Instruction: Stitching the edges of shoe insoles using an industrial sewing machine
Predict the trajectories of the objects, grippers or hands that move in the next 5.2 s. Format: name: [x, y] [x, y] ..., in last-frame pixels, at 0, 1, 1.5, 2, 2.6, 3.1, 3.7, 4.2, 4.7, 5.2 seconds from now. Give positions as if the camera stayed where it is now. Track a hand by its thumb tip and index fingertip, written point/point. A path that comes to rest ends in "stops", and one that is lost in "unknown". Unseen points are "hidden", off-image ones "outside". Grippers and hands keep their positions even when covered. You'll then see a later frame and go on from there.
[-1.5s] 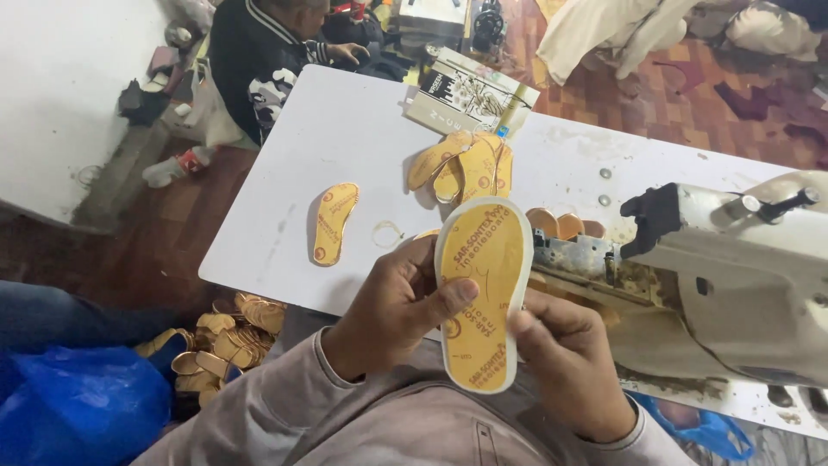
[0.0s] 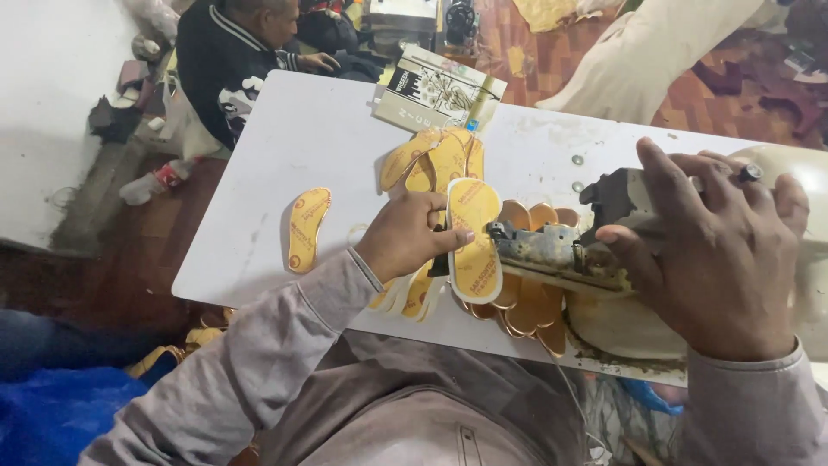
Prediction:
yellow insole with white edging: [474, 241] [427, 220] [468, 235] [451, 257] [467, 233] [430, 223] [464, 229] [459, 251] [477, 241] [311, 209]
left hand: [471, 235]/[430, 231] [437, 229]/[431, 230] [480, 226]/[470, 213] [479, 234]/[462, 228] [475, 225]/[464, 214] [436, 215]/[429, 223] [480, 221]/[470, 189] [476, 232]/[451, 220] [471, 220]/[440, 199] [313, 196]/[294, 165]
right hand: [598, 231]/[648, 146] [614, 215]/[653, 149] [608, 217]/[651, 146] [611, 213]/[652, 150] [611, 212]/[652, 151] [609, 212]/[650, 149] [607, 210]/[649, 146] [611, 208]/[651, 152] [610, 208]/[652, 148] [620, 212]/[658, 156]

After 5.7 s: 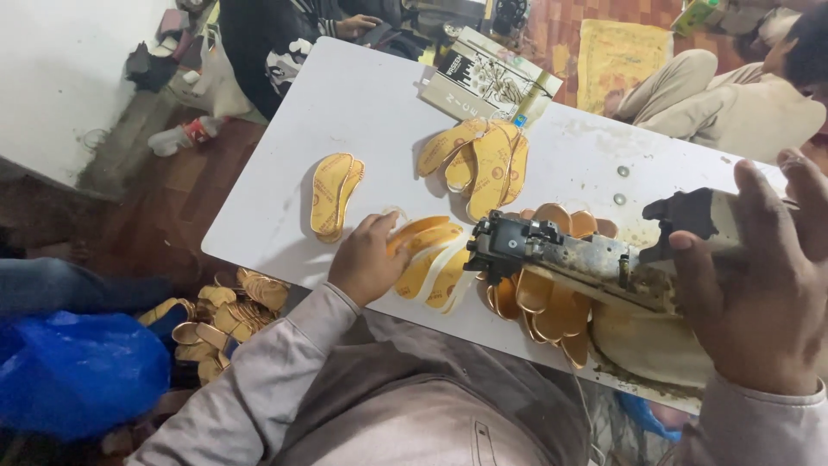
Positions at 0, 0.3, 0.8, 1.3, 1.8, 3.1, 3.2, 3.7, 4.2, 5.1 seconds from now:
yellow insole with white edging and tan face: [419, 234] [383, 214] [498, 262] [526, 312] [554, 320] [521, 229] [519, 224] [499, 201] [485, 218] [506, 263]
left hand: [411, 247]/[400, 214] [377, 222]/[367, 201] [447, 237]/[462, 198] [517, 308]/[494, 304] [532, 330]/[518, 307] [518, 219]/[487, 218] [519, 218]/[491, 212] [501, 195]/[487, 186] [488, 218]/[400, 172] [523, 251]/[483, 244]
right hand: [682, 230]/[745, 168] [722, 257]/[761, 220] [493, 319]/[496, 294] [546, 330]/[510, 335] [545, 341]/[525, 345] [679, 231]/[748, 145] [677, 230]/[743, 145] [677, 229]/[781, 129] [679, 225]/[748, 152] [681, 213]/[735, 158]

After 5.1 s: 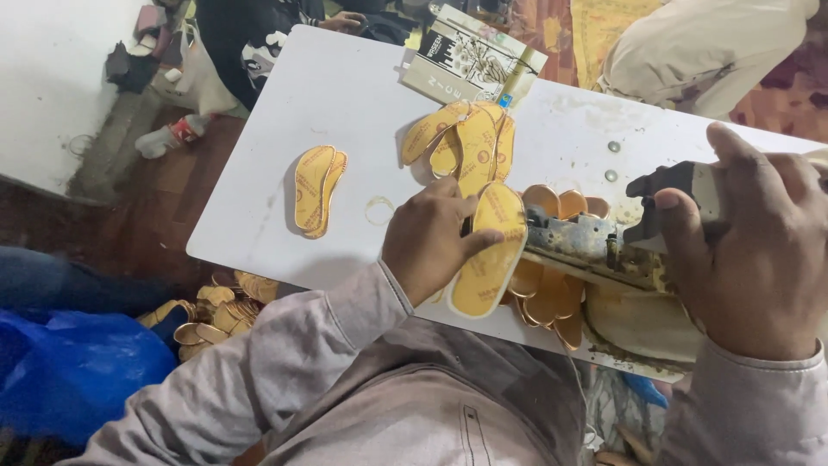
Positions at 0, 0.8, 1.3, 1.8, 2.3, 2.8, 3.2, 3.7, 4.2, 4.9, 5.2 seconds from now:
yellow insole with white edging and tan face: [490, 250] [454, 200] [479, 203] [497, 219] [503, 244] [452, 187] [439, 281] [350, 219] stops
yellow insole with white edging and red logo: [386, 264] [386, 264] [386, 264] [386, 264] [386, 264] [386, 264] [386, 264] [408, 250] [383, 356] [488, 311] [503, 318]
left hand: [508, 236]/[468, 231] [479, 206]/[465, 194] [482, 210]/[458, 132] [513, 209]/[503, 207] [510, 236]/[485, 200] [424, 208]/[443, 196] [419, 272]/[402, 221] [426, 276]/[397, 211] [366, 348]/[410, 308] [482, 310]/[489, 272] [499, 320]/[489, 290]
right hand: [663, 189]/[719, 128] [662, 192]/[712, 129] [659, 196]/[713, 134] [656, 195]/[709, 138] [666, 187]/[710, 136] [648, 302]/[665, 247] [460, 305]/[467, 277] [470, 320]/[461, 310] [499, 283]/[422, 307] [499, 324]/[476, 297] [527, 323]/[498, 322]

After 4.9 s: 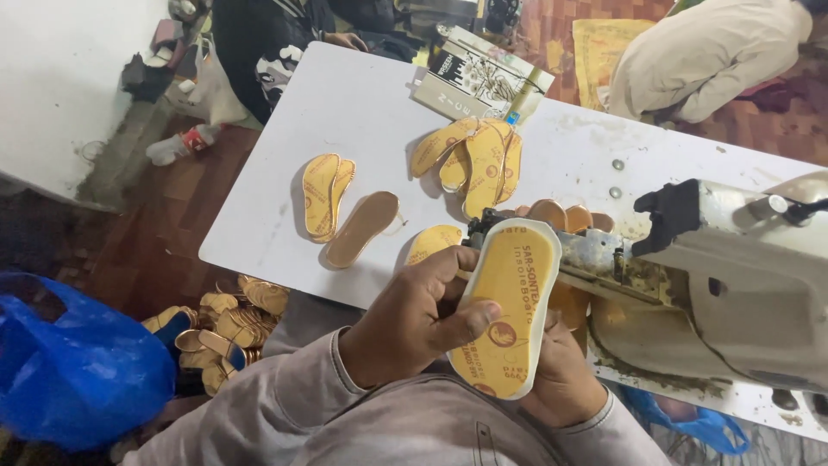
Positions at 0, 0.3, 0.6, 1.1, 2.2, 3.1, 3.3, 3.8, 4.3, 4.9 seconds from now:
yellow insole with white edging and red logo: [506, 308] [520, 313] [525, 283] [518, 241] [482, 196] [506, 231] [497, 245] [512, 246] [485, 198] [491, 216]
left hand: [493, 313]/[499, 278] [509, 323]/[499, 296] [504, 317]/[492, 287] [510, 238]/[472, 235] [488, 193]/[473, 199] [515, 218]/[505, 216] [513, 227]/[492, 220] [513, 242]/[479, 239] [498, 206]/[476, 208] [492, 226]/[451, 148]
right hand: [507, 331]/[484, 304] [535, 329]/[507, 328] [533, 300]/[519, 298] [669, 244]/[740, 146] [667, 222]/[719, 156] [663, 223]/[719, 159] [667, 220]/[719, 159] [669, 218]/[719, 161] [661, 225]/[715, 159] [665, 225]/[718, 162]

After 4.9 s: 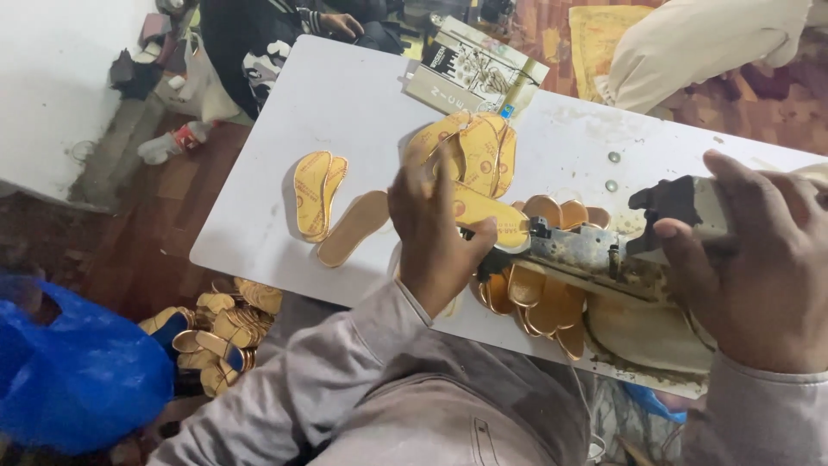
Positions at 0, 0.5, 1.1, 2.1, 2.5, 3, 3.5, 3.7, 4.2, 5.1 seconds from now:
yellow insole with white edging and red logo: [481, 216] [500, 234] [504, 227] [498, 363] [524, 328] [514, 317] [483, 344] [502, 335] [518, 323] [508, 326]
left hand: [486, 222]/[442, 145] [509, 217]/[494, 221] [511, 209]/[488, 183] [534, 327]/[537, 317] [553, 329]/[545, 343] [528, 319]/[532, 266] [455, 290]/[563, 310] [509, 298]/[553, 279] [529, 306]/[553, 298] [518, 286]/[533, 289]
right hand: [660, 221]/[714, 155] [655, 213]/[711, 157] [662, 214]/[715, 152] [580, 328]/[568, 328] [559, 340]/[554, 337] [557, 337]/[549, 326] [540, 328]/[543, 286] [559, 315]/[558, 305] [564, 308]/[544, 309] [544, 319]/[526, 324]

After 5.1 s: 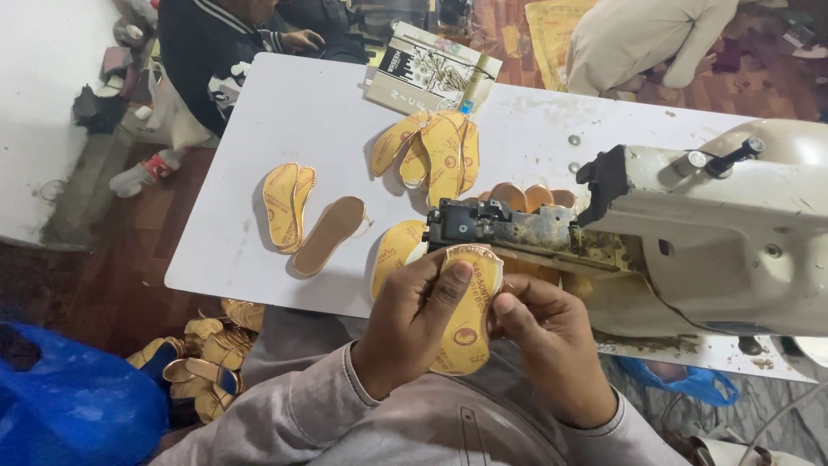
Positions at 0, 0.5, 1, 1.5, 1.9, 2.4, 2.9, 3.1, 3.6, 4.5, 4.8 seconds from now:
yellow insole with white edging and red logo: [466, 309] [475, 311] [476, 357] [502, 345] [500, 309] [496, 307] [453, 289] [446, 283] [445, 282] [466, 270] [459, 257]
left hand: [464, 268]/[485, 271] [478, 265]/[495, 256] [489, 302]/[503, 292] [514, 340]/[519, 319] [504, 295]/[514, 284] [492, 286]/[509, 255] [441, 275]/[455, 243] [435, 283]/[447, 243] [436, 285]/[434, 243] [451, 298]/[461, 246] [444, 288]/[458, 248]
right hand: [501, 299]/[487, 307] [516, 308]/[495, 304] outside [797, 352]/[796, 314] [799, 373]/[811, 351] [801, 432]/[797, 385] [488, 328]/[488, 265] [491, 307]/[479, 248] [492, 298]/[477, 246] [493, 310]/[478, 262] [476, 343]/[481, 266]

